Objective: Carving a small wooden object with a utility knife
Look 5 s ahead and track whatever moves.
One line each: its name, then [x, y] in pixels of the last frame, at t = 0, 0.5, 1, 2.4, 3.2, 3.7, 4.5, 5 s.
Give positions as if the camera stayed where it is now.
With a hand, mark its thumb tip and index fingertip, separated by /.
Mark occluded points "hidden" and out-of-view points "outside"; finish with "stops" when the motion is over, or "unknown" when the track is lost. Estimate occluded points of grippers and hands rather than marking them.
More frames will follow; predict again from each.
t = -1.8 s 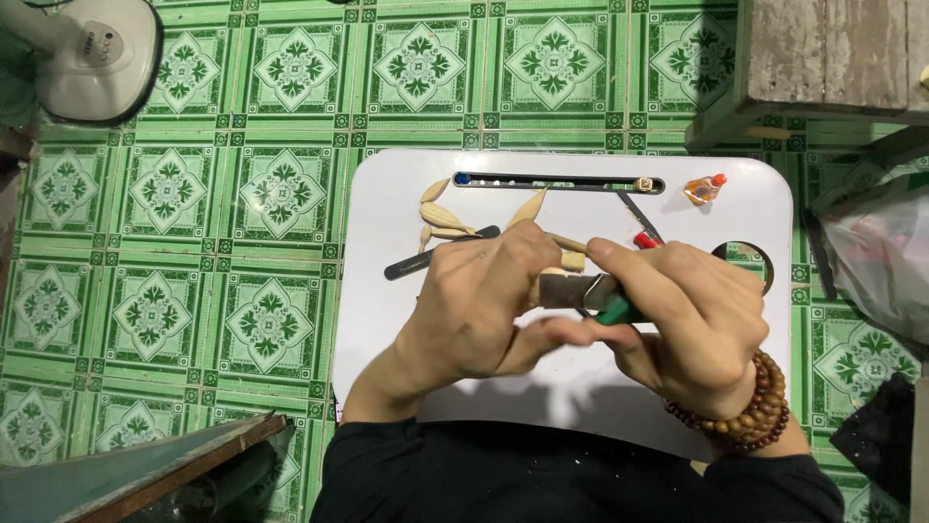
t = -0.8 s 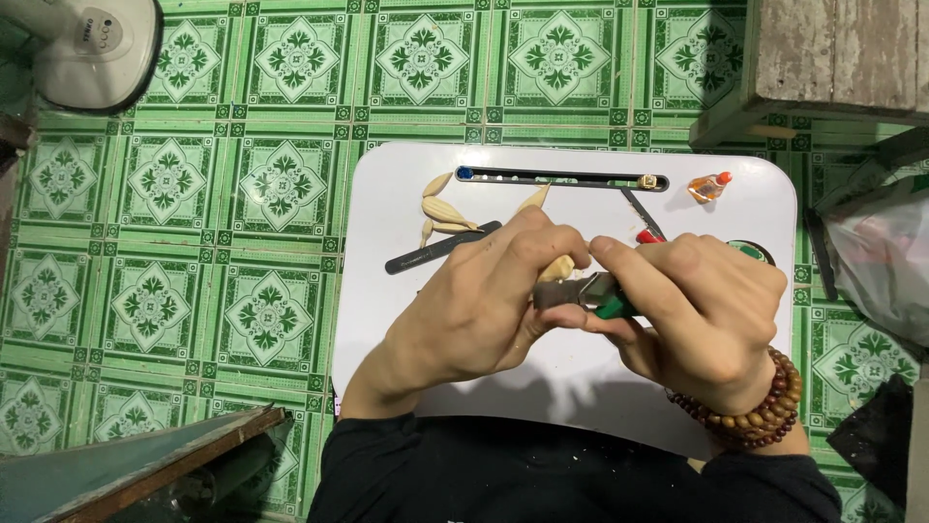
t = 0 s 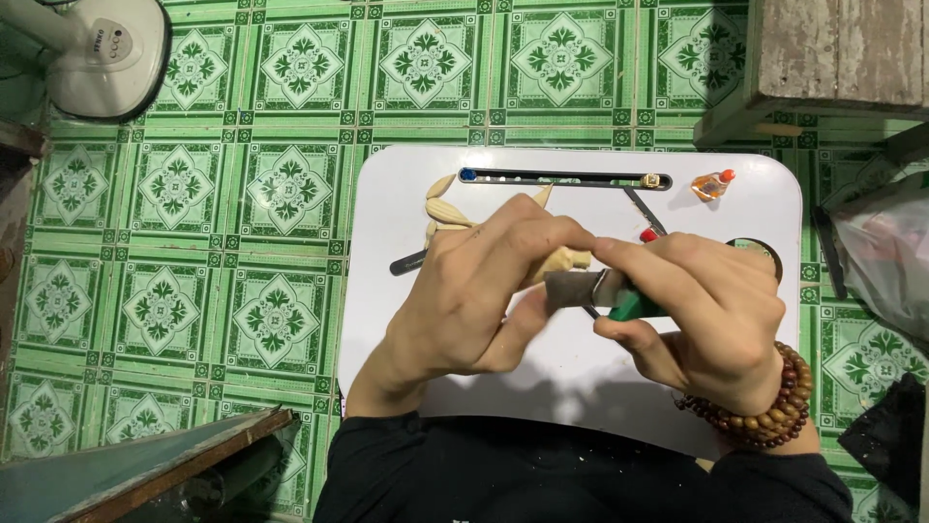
pale carved wooden block with tapered end: [549, 266] [557, 266] [558, 273] [525, 252] [540, 272] [519, 227] [569, 231] [574, 230]
green-handled utility knife: [633, 299] [631, 299] [629, 308] [659, 284] [626, 290] [675, 253] [629, 285] [631, 288]
left hand: [549, 289]/[580, 237] [578, 312]/[576, 247] [580, 330]/[563, 248] [547, 283]/[564, 217] [583, 309]/[550, 279] [520, 258]/[558, 156] [571, 293]/[571, 178] [574, 299]/[573, 183]
right hand: [603, 322]/[606, 238] [601, 325]/[601, 242] [603, 333]/[594, 250] [642, 319]/[639, 230] [604, 321]/[617, 238] [653, 280]/[660, 199] [606, 313]/[612, 225] [604, 316]/[610, 231]

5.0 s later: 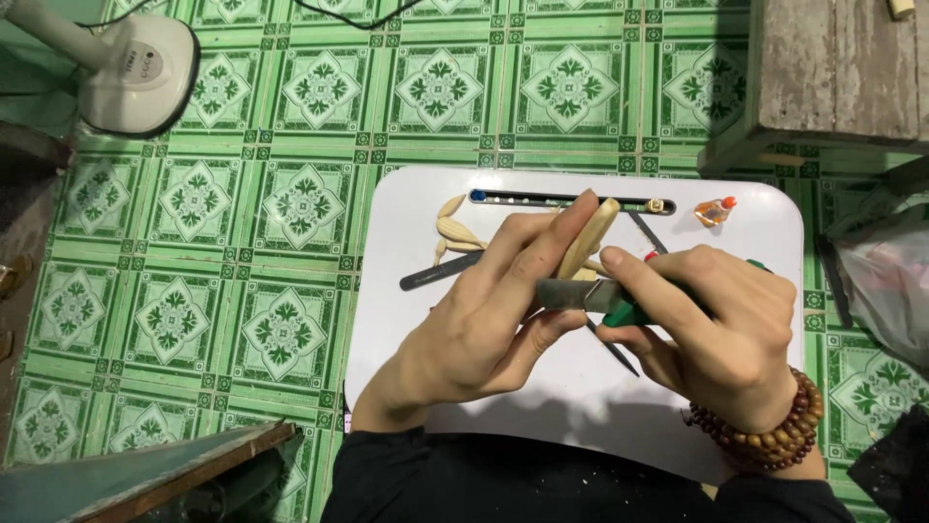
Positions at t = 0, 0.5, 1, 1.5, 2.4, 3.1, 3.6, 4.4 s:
pale carved wooden block with tapered end: [579, 248] [587, 256] [569, 278] [548, 257] [513, 242] [557, 253] [553, 255] [555, 248]
green-handled utility knife: [633, 305] [646, 292] [657, 289] [681, 277] [663, 282] [679, 275] [688, 264] [641, 302]
left hand: [579, 314]/[578, 205] [592, 311]/[594, 231] [593, 292]/[583, 235] [536, 277]/[571, 221] [532, 285]/[517, 168] [550, 292]/[580, 202] [534, 293]/[574, 201] [550, 310]/[562, 184]
right hand: [607, 331]/[613, 251] [614, 316]/[639, 236] [633, 306]/[658, 234] [661, 298]/[669, 217] [637, 303]/[645, 226] [648, 287]/[664, 213] [665, 281]/[680, 203] [610, 326]/[619, 242]

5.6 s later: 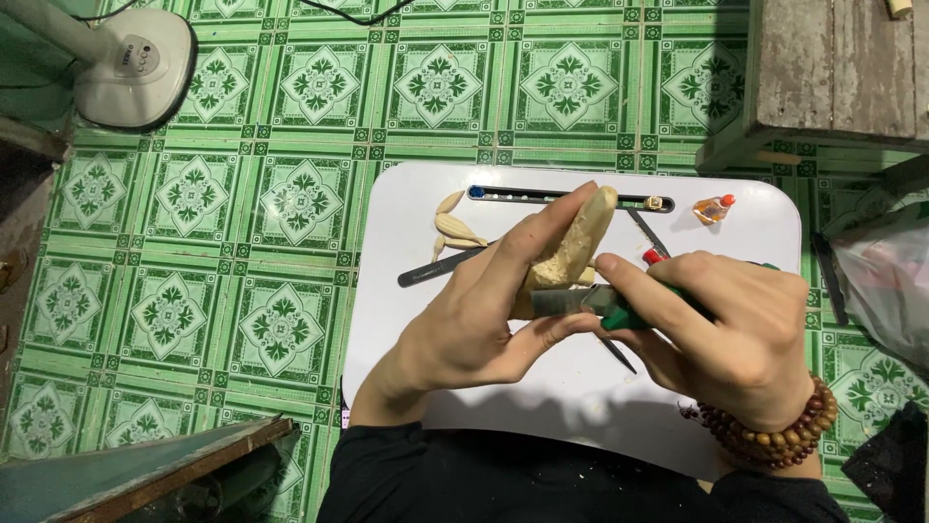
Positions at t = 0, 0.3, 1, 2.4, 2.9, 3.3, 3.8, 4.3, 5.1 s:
pale carved wooden block with tapered end: [568, 254] [569, 260] [574, 240] [544, 259] [558, 258] [552, 230] [560, 242] [534, 252] [601, 246]
green-handled utility knife: [627, 309] [630, 300] [622, 294] [615, 312] [631, 298] [676, 279] [613, 288] [697, 239] [719, 260]
left hand: [591, 324]/[573, 199] [597, 318]/[578, 214] [599, 309]/[575, 184] [596, 326]/[568, 203] [602, 320]/[587, 208] [544, 251]/[577, 204] [586, 291]/[587, 199] [584, 271]/[572, 228] [588, 287]/[560, 248]
right hand: [605, 331]/[608, 261] [611, 318]/[626, 247] [601, 314]/[613, 244] [603, 333]/[599, 259] [620, 324]/[623, 242] [647, 303]/[675, 215] [588, 296]/[599, 234] [669, 251]/[703, 174] [644, 268]/[647, 213]

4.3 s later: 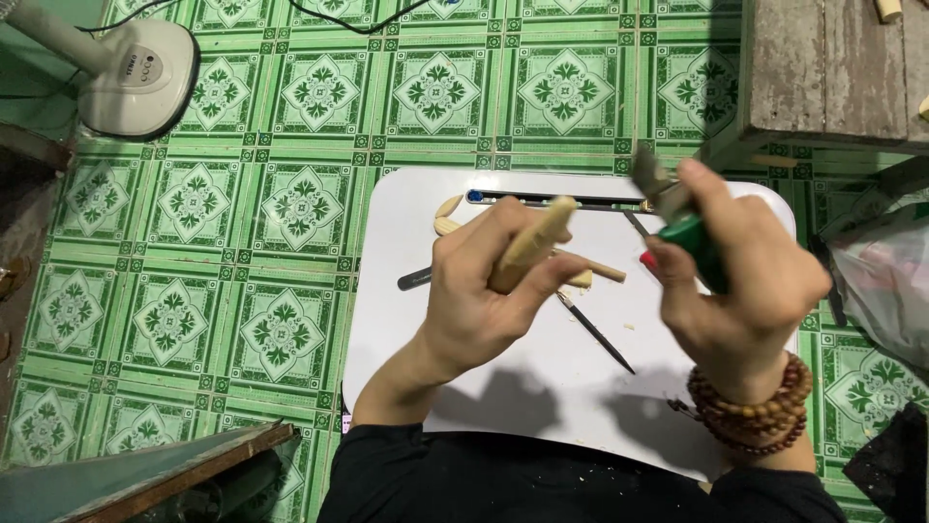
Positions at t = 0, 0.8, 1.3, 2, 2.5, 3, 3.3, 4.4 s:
pale carved wooden block with tapered end: [528, 247] [594, 241] [549, 231] [542, 245] [538, 219] [539, 224] [528, 219] [548, 220]
green-handled utility knife: [688, 232] [710, 254] [640, 254] [630, 280] [599, 271] [605, 268] [604, 248] [613, 269]
left hand: [578, 265]/[566, 223] [582, 281]/[553, 242] [566, 264]/[569, 151] [591, 293]/[552, 217] [574, 282]/[546, 170] [580, 275]/[550, 184] [572, 253]/[552, 159] [587, 278]/[568, 164]
right hand: [660, 245]/[693, 169] [637, 262]/[640, 209] [609, 276]/[624, 218] [623, 295]/[626, 233] [593, 286]/[588, 229] [590, 288]/[600, 225] [591, 263]/[602, 200] [595, 289]/[607, 220]

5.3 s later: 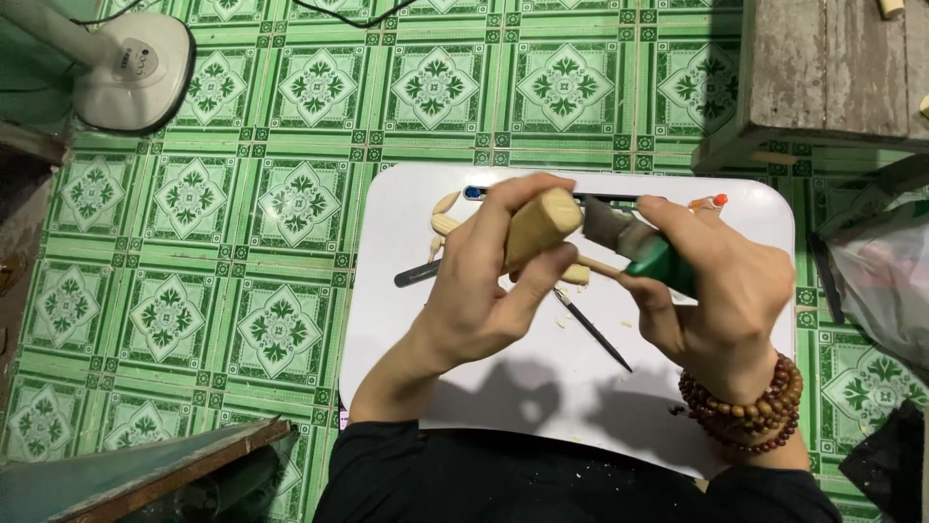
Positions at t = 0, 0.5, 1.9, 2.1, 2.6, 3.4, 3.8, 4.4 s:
green-handled utility knife: [655, 257] [613, 267] [599, 265] [604, 268] [632, 265] [621, 277] [618, 279] [608, 268]
left hand: [565, 250]/[560, 186] [579, 268]/[563, 170] [577, 273]/[560, 182] [581, 286]/[557, 195] [567, 263]/[571, 166] [587, 289]/[566, 167] [586, 293]/[568, 187] [579, 275]/[554, 193]
right hand: [643, 283]/[656, 203] [597, 287]/[612, 217] [581, 286]/[601, 226] [589, 294]/[609, 225] [612, 292]/[622, 216] [603, 301]/[608, 229] [600, 305]/[612, 230] [594, 291]/[607, 220]

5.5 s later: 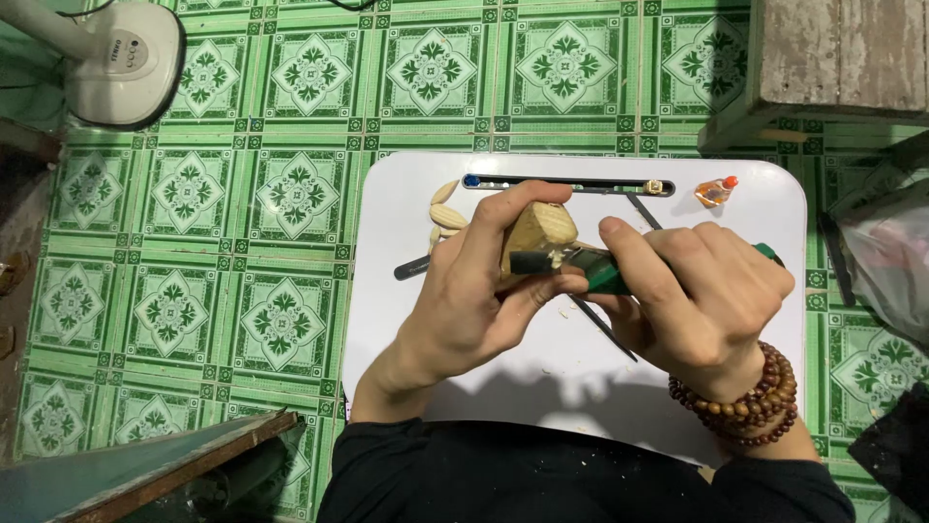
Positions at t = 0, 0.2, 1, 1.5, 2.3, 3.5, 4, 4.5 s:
pale carved wooden block with tapered end: [536, 237] [538, 259] [528, 236] [535, 253] [562, 244] [527, 244] [504, 243] [504, 263]
green-handled utility knife: [610, 272] [633, 246] [613, 270] [624, 283] [668, 293] [633, 266] [568, 286] [584, 289]
left hand: [578, 281]/[558, 194] [583, 297]/[546, 206] [576, 283]/[568, 184] [585, 299]/[568, 211] [575, 273]/[578, 178] [533, 266]/[563, 191] [527, 299]/[512, 187] [543, 297]/[522, 216]
right hand: [589, 296]/[611, 218] [619, 271]/[635, 189] [594, 294]/[606, 217] [607, 308]/[618, 228] [602, 257]/[620, 236] [592, 300]/[615, 218] [556, 305]/[565, 231] [573, 311]/[593, 235]

